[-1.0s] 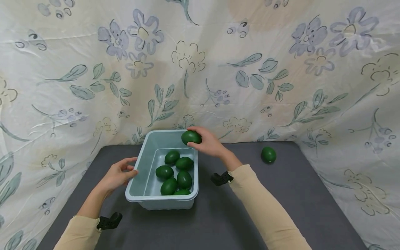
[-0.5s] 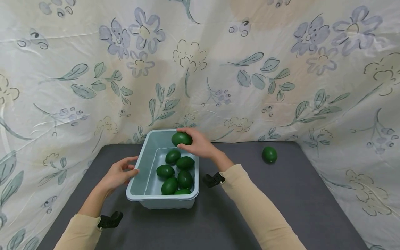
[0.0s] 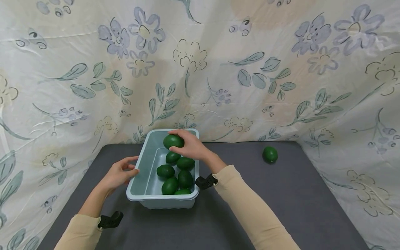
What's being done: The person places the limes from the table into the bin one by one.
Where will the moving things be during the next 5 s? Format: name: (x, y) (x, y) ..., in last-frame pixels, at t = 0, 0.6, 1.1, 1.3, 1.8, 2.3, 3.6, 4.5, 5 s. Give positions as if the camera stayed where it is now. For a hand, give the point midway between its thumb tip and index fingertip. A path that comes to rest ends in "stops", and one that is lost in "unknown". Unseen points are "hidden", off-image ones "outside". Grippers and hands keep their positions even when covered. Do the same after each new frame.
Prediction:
green lime: (173, 142) (179, 168) stops
right hand: (170, 141) (172, 141) (184, 137) (192, 136) (215, 137) (234, 139) (272, 147) (272, 152) (272, 151)

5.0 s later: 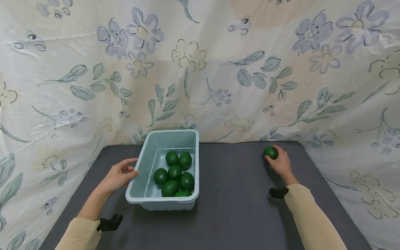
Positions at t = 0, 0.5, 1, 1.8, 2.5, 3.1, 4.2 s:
green lime: (270, 153) (266, 150) (255, 146) (240, 141) (222, 135) (205, 134) (179, 141)
right hand: (273, 151) (267, 148) (256, 146) (239, 140) (221, 134) (204, 134) (177, 139)

